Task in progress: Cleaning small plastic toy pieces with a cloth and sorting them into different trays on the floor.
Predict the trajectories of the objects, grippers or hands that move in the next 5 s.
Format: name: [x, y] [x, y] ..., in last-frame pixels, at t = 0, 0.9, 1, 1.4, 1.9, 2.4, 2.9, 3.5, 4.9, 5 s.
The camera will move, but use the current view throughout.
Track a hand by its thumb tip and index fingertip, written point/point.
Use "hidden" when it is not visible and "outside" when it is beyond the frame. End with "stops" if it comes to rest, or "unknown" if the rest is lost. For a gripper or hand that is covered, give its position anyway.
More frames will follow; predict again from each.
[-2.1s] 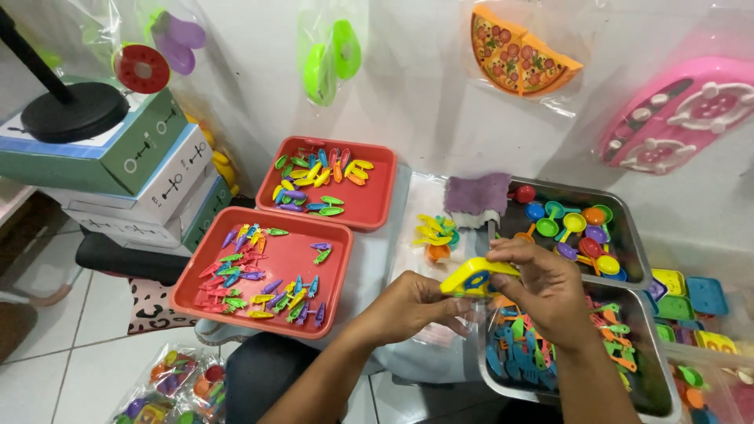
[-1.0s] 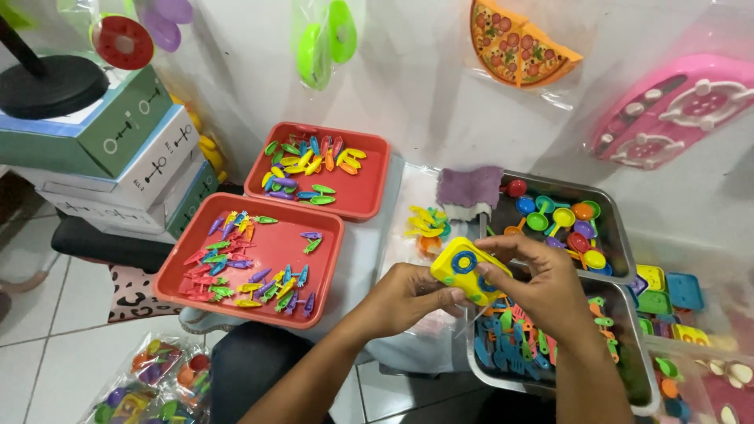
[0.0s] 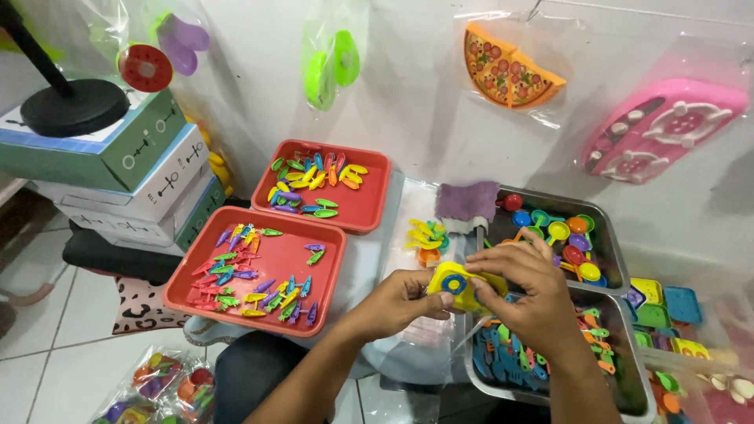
yellow toy stove with blue burners: [464, 286] [450, 292] [449, 291] [443, 295] [440, 289] [447, 286] [456, 288] [457, 285] [458, 296] [456, 296]
clear plastic bag: [441, 326] [429, 317] [429, 317] [420, 328] [410, 338] [414, 341] [436, 327] [455, 299] [478, 261] [478, 261]
left hand: [448, 302]/[458, 297] [436, 273]/[455, 261] [434, 272]/[453, 261] [430, 272]/[446, 264] [424, 269]/[445, 257] [442, 305]/[445, 278] [447, 311]/[451, 297] [448, 307]/[455, 299] [452, 321]/[454, 305] [453, 322]/[456, 304]
right hand: [473, 289]/[471, 275] [469, 292]/[470, 269] [473, 287]/[484, 242] [474, 286]/[474, 272] [465, 288]/[460, 281] [476, 276]/[477, 270] [482, 276]/[477, 270] [492, 270]/[489, 258] [478, 284]/[478, 277] [475, 286]/[476, 281]

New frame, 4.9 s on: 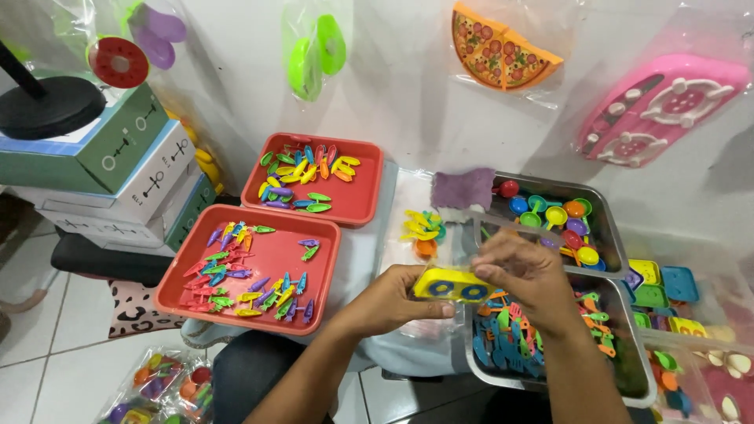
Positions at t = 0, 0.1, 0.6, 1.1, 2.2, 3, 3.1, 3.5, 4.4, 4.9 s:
yellow toy stove with blue burners: [454, 286] [451, 287] [445, 291] [442, 289] [445, 295] [430, 275] [434, 275] [426, 286] [387, 330] [388, 329]
clear plastic bag: [474, 250] [474, 250] [464, 252] [467, 231] [459, 232] [411, 189] [410, 203] [390, 216] [400, 277] [404, 261]
small orange toy pot: [425, 247] [425, 247] [425, 247] [425, 247] [425, 247] [425, 247] [425, 247] [425, 247] [425, 249] [464, 233]
left hand: [448, 312]/[450, 295] [449, 312]/[452, 294] [445, 303]/[452, 286] [445, 295]/[450, 284] [438, 283]/[452, 272] [411, 241]/[421, 234] [416, 249]/[422, 235] [387, 227]/[410, 217] [396, 235]/[402, 227] [386, 231]/[398, 227]
right hand: [474, 274]/[474, 266] [471, 276]/[471, 270] [470, 273]/[471, 261] [472, 276]/[473, 265] [490, 250]/[487, 239] [448, 296]/[442, 256] [449, 290]/[442, 257] [449, 303]/[442, 288] [434, 262]/[433, 248] [476, 258]/[472, 245]

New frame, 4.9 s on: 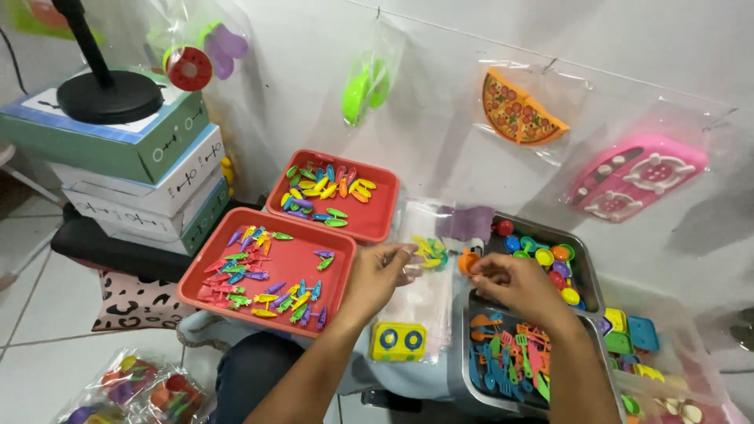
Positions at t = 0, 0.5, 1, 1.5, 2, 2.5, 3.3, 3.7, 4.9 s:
yellow toy stove with blue burners: [398, 342] [423, 357] [428, 344] [437, 341] [413, 323] [409, 322] [400, 321] stops
clear plastic bag: [417, 280] [437, 298] [436, 290] [469, 290] [422, 274] [407, 270] [406, 278] [405, 277] [404, 269]
small orange toy pot: [469, 263] [449, 274] [473, 266] [505, 267] [438, 292] stops
yellow toy utensil set: [428, 250] [428, 250] [428, 250] [428, 250] [428, 250] [427, 253] [432, 246] [428, 248] [420, 268]
left hand: [405, 252]/[414, 250] [442, 280]/[443, 271] [435, 270]/[444, 263] [464, 303]/[471, 290] [419, 254]/[422, 254] [407, 245]/[411, 247] stops
right hand: [478, 286]/[474, 274] [461, 294]/[454, 288] [493, 279]/[492, 265] [527, 284]/[536, 274] [462, 276]/[458, 267] [417, 267]/[429, 251] [431, 262]/[431, 249] [436, 250]/[432, 246] [425, 288]/[428, 281]

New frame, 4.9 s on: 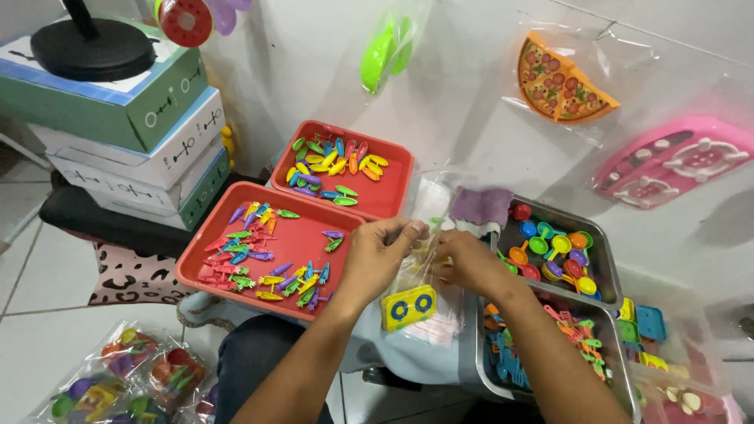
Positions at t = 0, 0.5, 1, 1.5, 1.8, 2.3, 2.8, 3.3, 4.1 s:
yellow toy stove with blue burners: [409, 307] [428, 284] [426, 298] [451, 303] [442, 308] [441, 312] [439, 317] [459, 377] [438, 365]
clear plastic bag: [416, 253] [426, 230] [448, 253] [472, 248] [465, 246] [454, 252] [468, 275] [545, 336] [457, 325]
yellow toy utensil set: [429, 250] [456, 231] [476, 265] [500, 278] [516, 303] [477, 271] [496, 294] [675, 359] [526, 256]
left hand: [417, 227]/[423, 230] [427, 231]/[441, 239] [447, 256]/[454, 254] [465, 281]/[469, 262] [458, 278]/[466, 265] [458, 281]/[462, 266] [467, 294]/[469, 286] [497, 346]/[523, 337] [469, 302]/[475, 299]
right hand: [433, 270]/[436, 264] [458, 261]/[460, 244] [466, 283]/[480, 257] [501, 292]/[512, 285] [500, 319]/[505, 319] [477, 275]/[487, 258] [506, 295]/[496, 285] [668, 336]/[659, 323] [536, 276]/[545, 264]

